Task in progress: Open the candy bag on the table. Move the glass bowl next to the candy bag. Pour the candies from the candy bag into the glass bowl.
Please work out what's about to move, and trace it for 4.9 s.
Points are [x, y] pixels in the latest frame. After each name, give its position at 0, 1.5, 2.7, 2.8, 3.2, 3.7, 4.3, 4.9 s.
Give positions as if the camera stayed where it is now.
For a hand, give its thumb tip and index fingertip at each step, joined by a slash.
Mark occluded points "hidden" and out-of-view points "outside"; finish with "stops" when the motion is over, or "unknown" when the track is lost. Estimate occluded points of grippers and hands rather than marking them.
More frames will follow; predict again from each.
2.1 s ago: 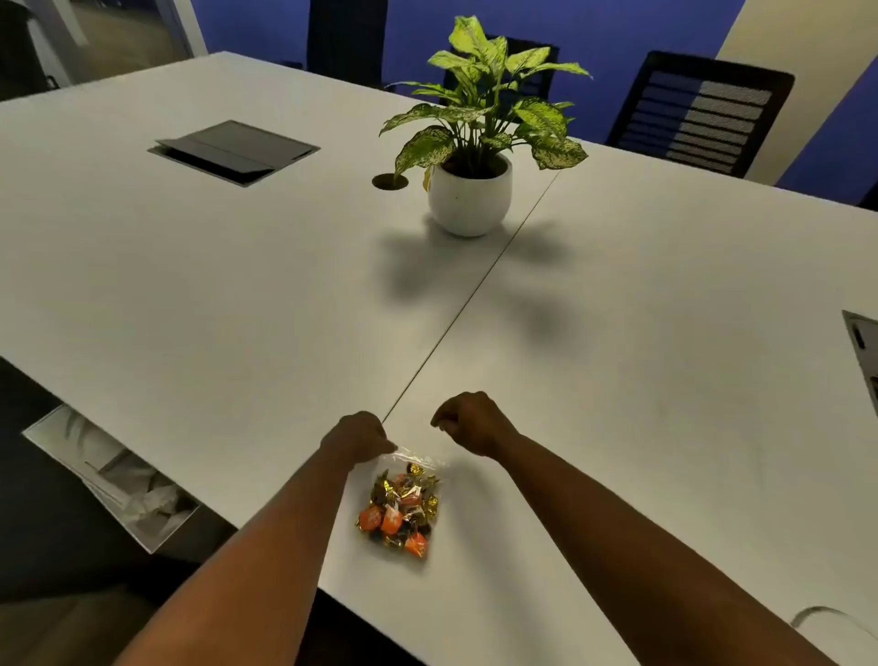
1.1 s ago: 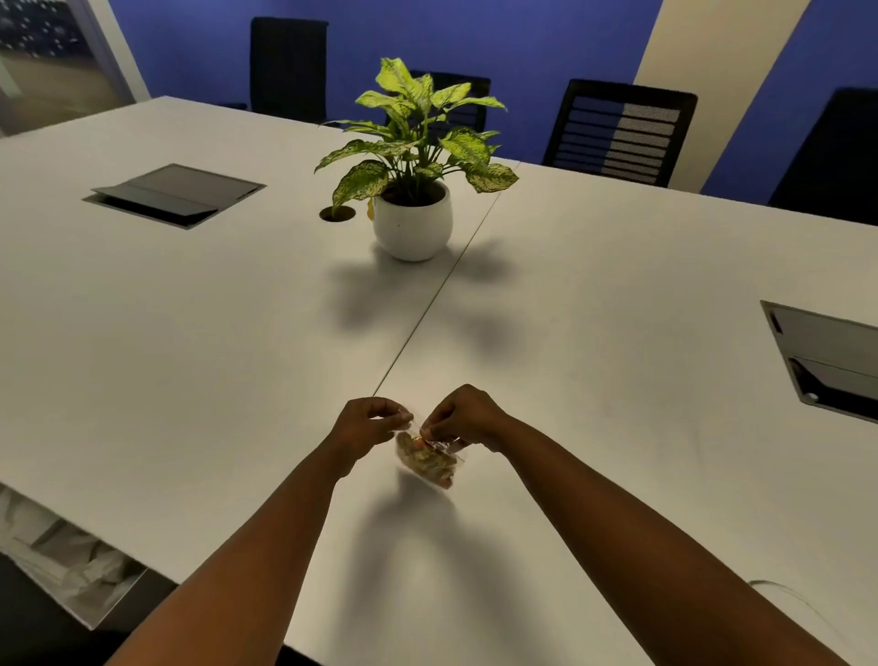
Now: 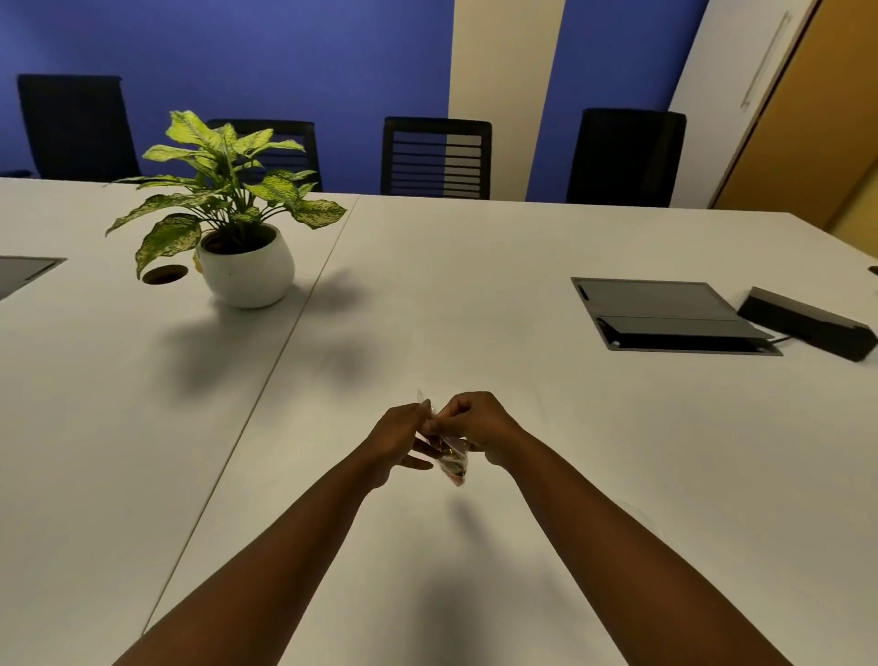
clear plastic candy bag: [447, 448] [464, 431] [449, 432] [446, 427] [453, 411] [509, 399] [530, 434] [508, 452]
small glass bowl: [601, 533] [601, 533] [526, 488] [519, 485] [512, 480] stops
gold and orange wrapped candies: [451, 460] [463, 443] [446, 445] [443, 440] [450, 424] [509, 410] [529, 443] [507, 478]
left hand: [428, 399]/[444, 427] [453, 412]/[450, 431] [436, 410]/[435, 420] [433, 408]/[430, 418] [439, 393]/[437, 404] [486, 364]/[507, 376] [487, 456]/[491, 448] [488, 447]/[490, 413]
right hand: [419, 431]/[440, 426] [484, 409]/[482, 412] [545, 476]/[535, 477] [542, 473]/[531, 475] [522, 470]/[529, 480] [521, 385]/[493, 409] [526, 445]/[527, 425] [526, 456]/[509, 435]

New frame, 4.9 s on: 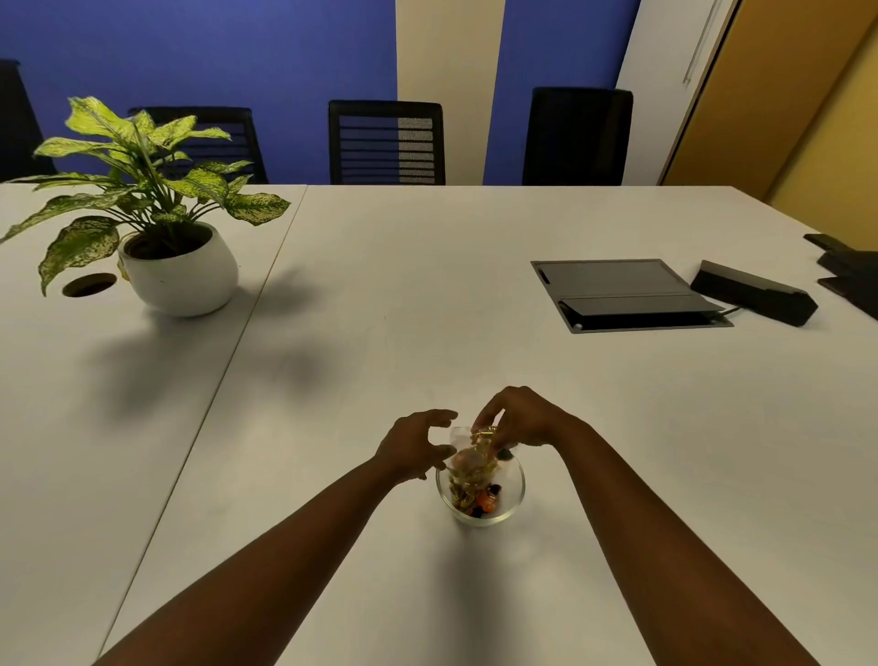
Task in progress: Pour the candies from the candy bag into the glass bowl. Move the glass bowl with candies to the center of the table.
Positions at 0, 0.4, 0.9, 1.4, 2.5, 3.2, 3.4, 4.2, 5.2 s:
clear plastic candy bag: [473, 453] [477, 449] [481, 419] [408, 404] [394, 498] [394, 498] [394, 498] hidden hidden
small glass bowl: [480, 485] [480, 485] [480, 485] [480, 485] [477, 478] [437, 387] [436, 371] [425, 305] [415, 292]
gold and orange wrapped candies: [475, 479] [474, 481] [477, 483] [477, 483] [472, 475] [434, 385] [434, 368] [423, 299] [414, 287]
left hand: [452, 450]/[453, 413] [456, 431]/[457, 437] [457, 407]/[458, 406] [388, 410]/[398, 416] [377, 430]/[357, 434] [395, 363]/[417, 375] [395, 351]/[417, 364] [396, 297]/[411, 304] [390, 286]/[402, 292]
right hand: [493, 455]/[475, 433] [495, 435]/[485, 421] [491, 389]/[482, 384] [494, 391]/[496, 383] [505, 460]/[489, 458] [472, 363]/[456, 373] [474, 355]/[456, 357] [458, 304]/[447, 298] [444, 286]/[433, 287]

